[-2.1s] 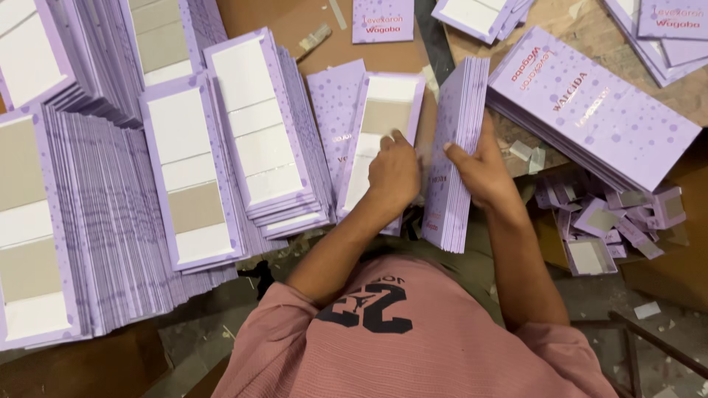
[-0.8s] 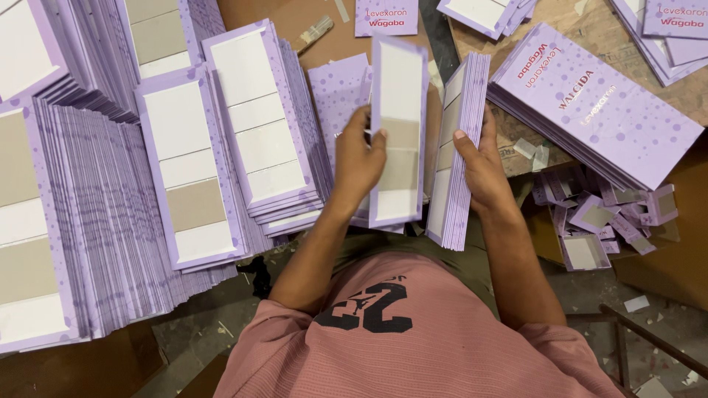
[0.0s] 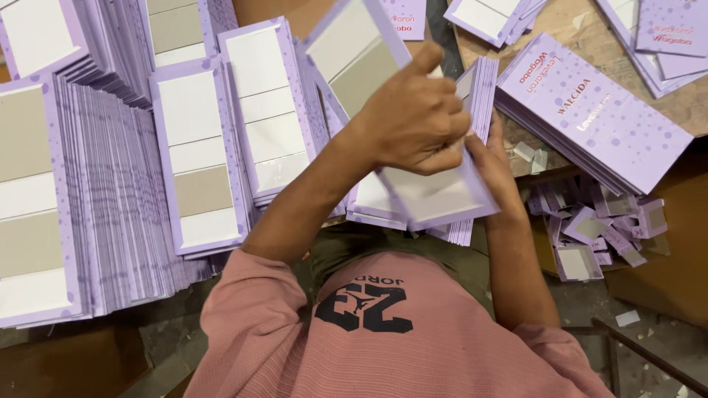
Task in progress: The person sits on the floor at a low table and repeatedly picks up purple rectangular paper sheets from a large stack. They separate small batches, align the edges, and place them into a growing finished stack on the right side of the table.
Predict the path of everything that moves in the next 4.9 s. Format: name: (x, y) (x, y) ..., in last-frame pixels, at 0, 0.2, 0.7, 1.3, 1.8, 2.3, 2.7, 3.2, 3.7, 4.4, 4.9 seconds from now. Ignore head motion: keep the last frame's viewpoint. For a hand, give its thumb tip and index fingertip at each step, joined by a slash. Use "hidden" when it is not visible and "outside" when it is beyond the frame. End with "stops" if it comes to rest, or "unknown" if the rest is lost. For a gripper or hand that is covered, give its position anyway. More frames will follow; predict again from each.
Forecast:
bundle of purple cards: (473, 144) (463, 151) (456, 151) (452, 151) (454, 154) (455, 150) (455, 150) (457, 151) stops
purple card with white and grey panels: (398, 113) (378, 124) (371, 161) (371, 161) (371, 161) hidden hidden hidden hidden hidden hidden
purple card with white and grey panels: hidden hidden hidden hidden (410, 148) (372, 156) (372, 156) (372, 156) (372, 156) hidden hidden
purple card with white and grey panels: hidden hidden hidden hidden hidden hidden hidden (437, 146) (407, 137) (355, 134) (380, 163)
left hand: (462, 145)/(434, 131) (430, 164)/(416, 152) (446, 165)/(433, 145) (445, 152)/(434, 138) (412, 142)/(410, 110) (442, 139)/(415, 114) (452, 164)/(435, 120) (438, 156)/(427, 130) (396, 142)/(391, 117) (393, 149)/(392, 146) (449, 149)/(447, 132)

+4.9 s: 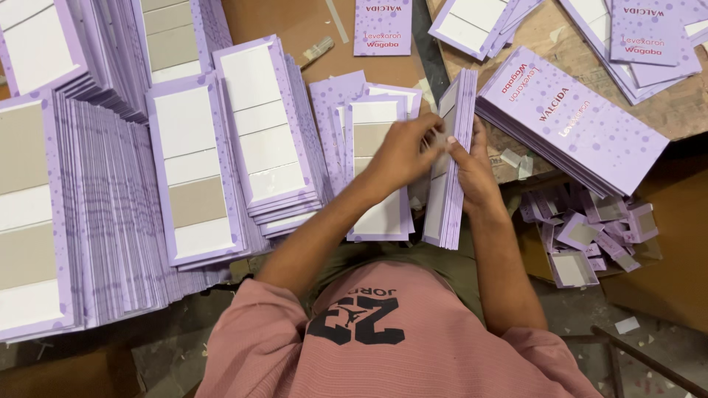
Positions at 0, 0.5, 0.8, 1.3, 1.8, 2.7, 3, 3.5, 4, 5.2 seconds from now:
purple card with white and grey panels: hidden hidden (434, 158) (421, 157) (374, 168) stops
left hand: (441, 154)/(438, 137) (445, 163)/(431, 143) (438, 163)/(424, 136) (417, 159)/(411, 127) (396, 166)/(381, 127) (451, 147)/(429, 125) (443, 155)/(428, 134) (449, 148)/(441, 131) (441, 147)/(434, 132) (450, 144)/(436, 123)
right hand: (451, 140)/(468, 116) (447, 139)/(463, 115) (442, 140)/(459, 114) (435, 141)/(457, 114) (446, 140)/(463, 114) (450, 138)/(467, 114) (453, 146)/(471, 119) (457, 145)/(472, 117) (447, 144)/(469, 113) (451, 143)/(474, 112)

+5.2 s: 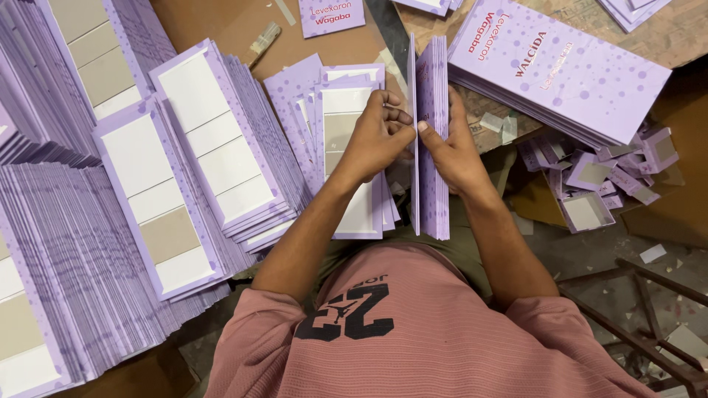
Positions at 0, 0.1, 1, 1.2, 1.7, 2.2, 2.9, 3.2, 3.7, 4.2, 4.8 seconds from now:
purple card with mostly grey panels: (414, 135) (414, 135) (415, 149) (413, 150) (406, 154) (403, 162) (414, 156) (413, 157) (416, 152) (419, 150) (404, 165)
left hand: (418, 126)/(401, 104) (418, 126)/(399, 103) (425, 133)/(398, 104) (424, 132)/(397, 103) (414, 148)/(406, 127) (407, 153)/(402, 116) (422, 162)/(393, 116) (420, 163)/(399, 117) (422, 153)/(397, 110) (423, 151)/(389, 116) (408, 190)/(392, 156)
right hand: (420, 124)/(440, 83) (421, 123)/(440, 84) (417, 125)/(447, 83) (416, 130)/(436, 83) (412, 130)/(425, 84) (414, 122)/(424, 81) (419, 116)/(434, 97) (416, 114)/(436, 102) (413, 109)/(425, 77) (417, 108)/(431, 72) (418, 105)/(432, 68)

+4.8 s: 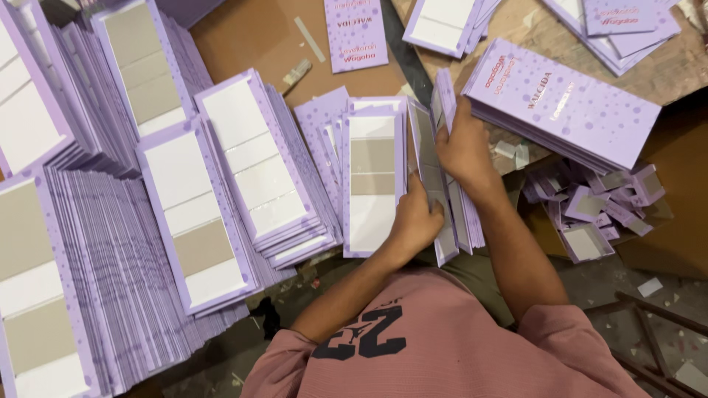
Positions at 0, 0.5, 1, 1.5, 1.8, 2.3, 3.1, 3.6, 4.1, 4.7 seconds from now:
bundle of purple cards: (458, 160) (459, 182) (464, 162) stops
purple card with mostly grey panels: (431, 181) (406, 178) (396, 145) (310, 127) (363, 163) (372, 164) (391, 155) (385, 157) (375, 177) (375, 177)
left hand: (436, 204)/(420, 173) (415, 203)/(403, 159) (363, 159)/(362, 142) (303, 151)/(315, 140) (363, 184)/(375, 166) (400, 182)/(406, 171) (417, 194)/(374, 146) (419, 182)/(358, 134) (422, 193)/(388, 154) (473, 193)/(423, 148)
right hand: (445, 127)/(459, 96) (428, 141)/(433, 119) (452, 127)/(466, 92) (457, 125)/(471, 95) (458, 125)/(472, 97) (455, 127)/(470, 96) (456, 126)/(471, 93) (457, 125)/(471, 94) (452, 120)/(464, 92) (461, 119)/(458, 100)

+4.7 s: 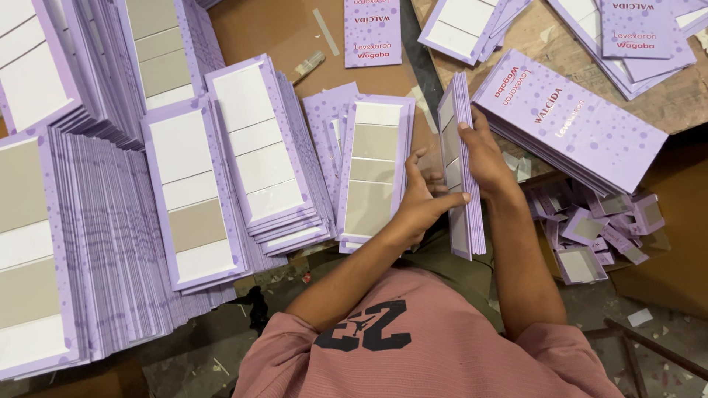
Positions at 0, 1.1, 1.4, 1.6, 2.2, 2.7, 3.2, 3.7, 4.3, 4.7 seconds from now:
purple card with white and grey panels: hidden hidden hidden hidden hidden (440, 180) (389, 169) (373, 179) stops
left hand: (467, 197)/(424, 149) (402, 196)/(390, 159) (461, 186)/(452, 152) (464, 183)/(449, 149) (454, 176)/(433, 147) (456, 235)/(430, 176) (376, 215)/(360, 185) (360, 207)/(350, 176) (460, 193)/(449, 178) (463, 182)/(449, 165)
right hand: (464, 124)/(463, 106) (460, 133)/(468, 106) (465, 131)/(470, 110) (463, 130)/(468, 108) (458, 130)/(460, 107) (455, 139)/(466, 105) (460, 141)/(463, 110) (457, 139)/(461, 110) (463, 128)/(463, 112) (463, 126)/(462, 111)

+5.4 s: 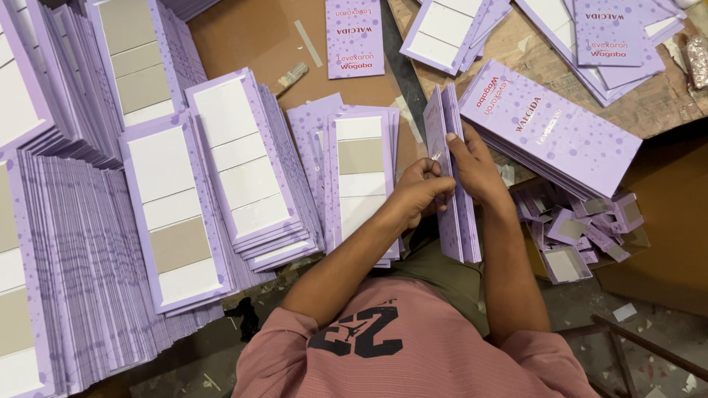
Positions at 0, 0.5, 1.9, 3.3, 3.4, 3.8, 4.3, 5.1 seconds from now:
bundle of purple cards: (461, 174) (456, 173) (444, 174) (449, 173) (450, 173) (448, 173) stops
purple card with white panels: (442, 174) (414, 181) (361, 183) hidden hidden hidden hidden hidden
left hand: (452, 184)/(440, 172) (411, 185)/(397, 167) (449, 186)/(428, 160) (389, 170)/(366, 133) (384, 169)/(365, 138) (453, 168)/(432, 133) (451, 162)/(441, 144) (452, 159)/(419, 127)
right hand: (450, 134)/(443, 121) (456, 144)/(462, 117) (449, 134)/(440, 118) (449, 134)/(441, 121) (450, 134)/(441, 121) (447, 134)/(436, 125) stops

